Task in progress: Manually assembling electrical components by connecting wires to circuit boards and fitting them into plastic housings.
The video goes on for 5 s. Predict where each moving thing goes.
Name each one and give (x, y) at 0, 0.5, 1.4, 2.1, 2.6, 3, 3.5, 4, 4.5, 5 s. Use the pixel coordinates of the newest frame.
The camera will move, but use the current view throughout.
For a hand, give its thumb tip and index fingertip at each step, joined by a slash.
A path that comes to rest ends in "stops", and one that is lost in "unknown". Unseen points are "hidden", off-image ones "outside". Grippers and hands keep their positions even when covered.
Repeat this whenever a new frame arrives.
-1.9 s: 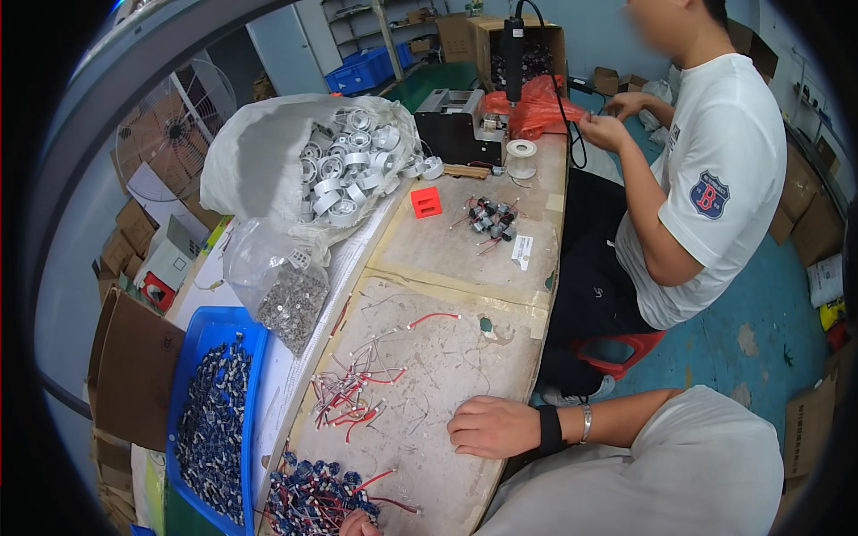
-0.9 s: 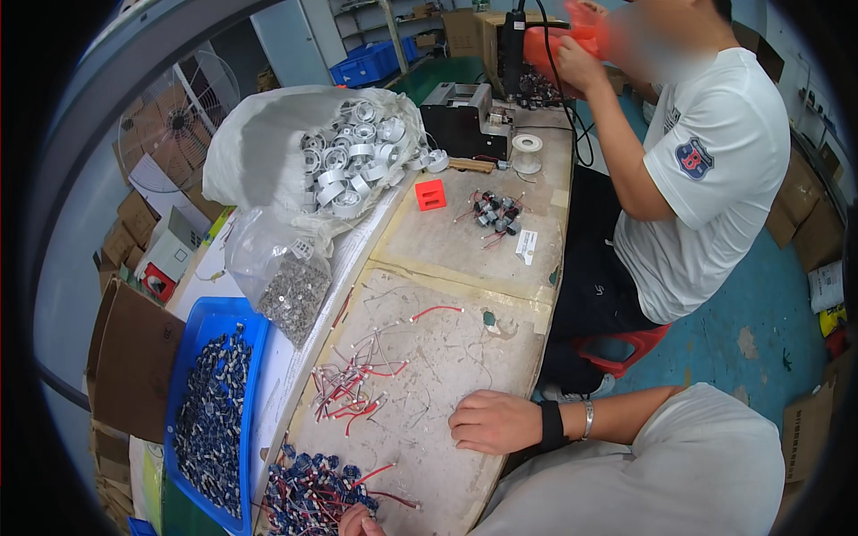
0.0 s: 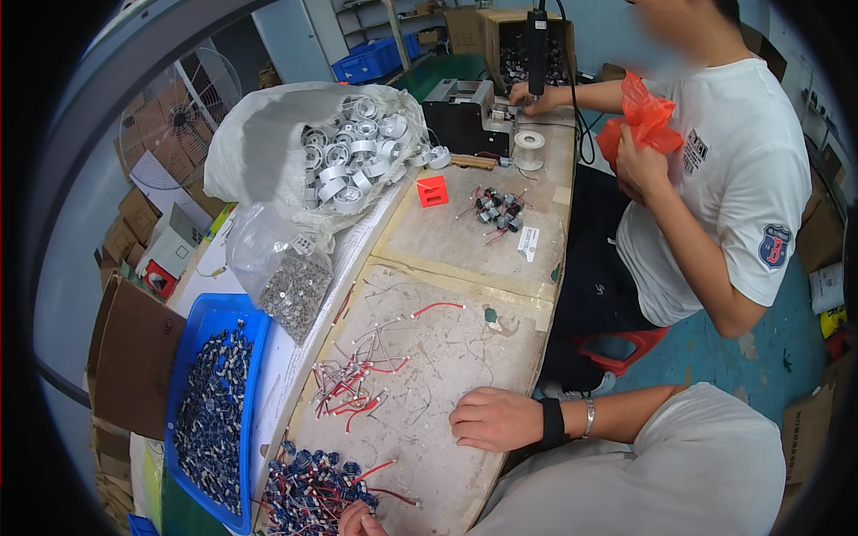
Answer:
white round plastic housing: (438, 157) (438, 157) (438, 157) (438, 157) (438, 157) (438, 157) (436, 152) (433, 146) (449, 270) (474, 332)
left hand: (366, 516)/(362, 508) (366, 517)/(363, 511) (366, 516)/(362, 510) (368, 514)/(364, 508) outside/(319, 523) (335, 373)/(328, 354) (337, 387)/(329, 373) (367, 373)/(362, 354) (418, 305)/(398, 271) (465, 341)/(441, 311)

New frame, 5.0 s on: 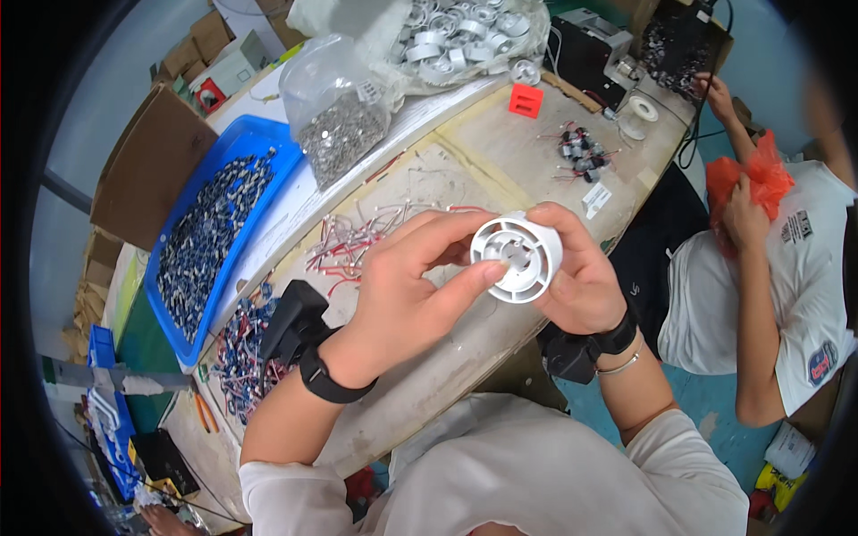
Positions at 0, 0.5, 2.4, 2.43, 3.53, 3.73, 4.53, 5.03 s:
white round plastic housing: (515, 259) (496, 239) (489, 271) (490, 270) (532, 217) (517, 230) (518, 198) (532, 195)
left hand: (497, 263)/(489, 218) (465, 254)/(461, 230) (494, 271)/(480, 248) (496, 270)/(480, 248) (469, 276)/(474, 250) (488, 252)/(496, 222) (506, 219)/(509, 205) (500, 229)/(499, 224)
right hand: (559, 278)/(517, 202) (540, 255)/(498, 198) (528, 298)/(506, 232) (530, 296)/(507, 231) (574, 222)/(538, 180) (558, 237)/(523, 191) (537, 246)/(514, 172) (539, 240)/(529, 172)

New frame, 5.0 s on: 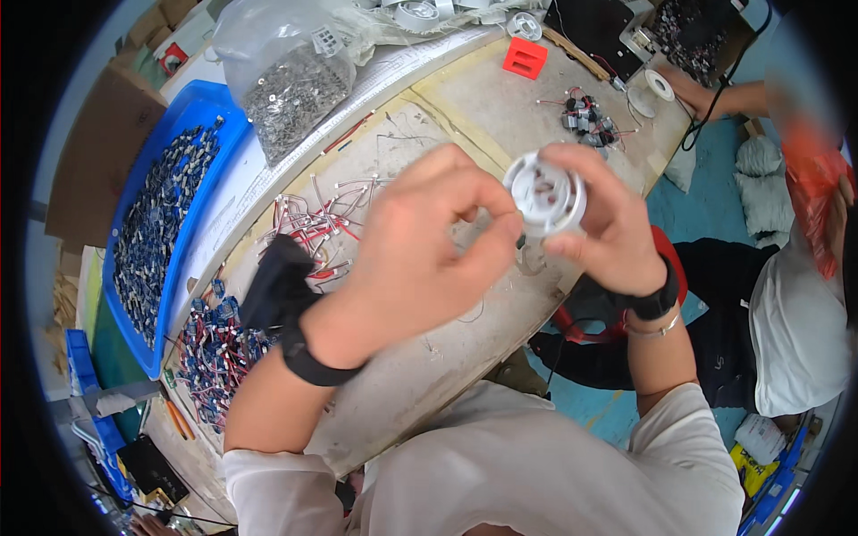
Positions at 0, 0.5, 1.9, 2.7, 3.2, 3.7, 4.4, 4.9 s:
white round plastic housing: (544, 193) (526, 161) hidden (534, 155) stops
white round plastic housing: hidden hidden (577, 176) (550, 210) (556, 200) (533, 230) (515, 235) (516, 226)
left hand: (498, 236)/(498, 229) outside (542, 107)/(563, 154) (550, 204)/(549, 155) (550, 226)/(528, 144) (533, 241)/(516, 182) (491, 229)/(492, 190) (497, 224)/(507, 207)
right hand: (544, 248)/(538, 157) (533, 191)/(545, 154) (564, 244)/(601, 138) (542, 248)/(578, 186) (546, 239)/(585, 168) (530, 263)/(558, 194) (522, 266)/(532, 204) (526, 260)/(532, 198)

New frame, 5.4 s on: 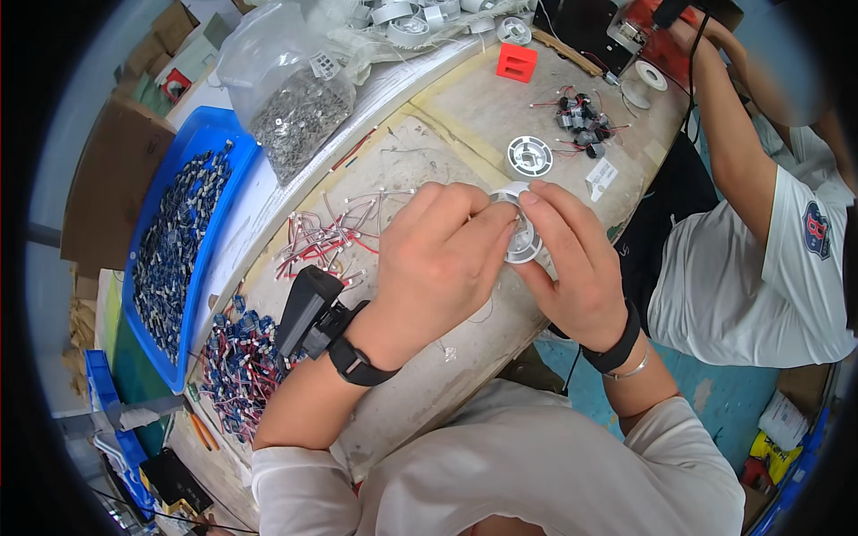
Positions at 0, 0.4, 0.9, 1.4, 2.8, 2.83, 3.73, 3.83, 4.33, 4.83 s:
white round plastic housing: (516, 225) (518, 230) (545, 199) (487, 177) (498, 177) stops
white round plastic housing: hidden hidden hidden hidden (468, 96) (465, 104) (493, 245) (495, 248) (513, 261) (538, 254)
left hand: (495, 228)/(503, 215) (498, 252)/(509, 235) (439, 166)/(451, 138) (422, 45)/(410, 40) (453, 84)/(469, 95) (449, 91)/(467, 102) (490, 241)/(490, 226) (491, 245)/(494, 224) (509, 280)/(509, 222) (535, 273)/(519, 215)
right hand: (528, 251)/(526, 196) (526, 261)/(530, 201) (549, 237)/(558, 168) (499, 211)/(492, 156) (512, 210)/(513, 153) (512, 205)/(513, 143) (490, 292)/(506, 203) (493, 295)/(508, 204) (502, 309)/(516, 218) (522, 301)/(538, 210)

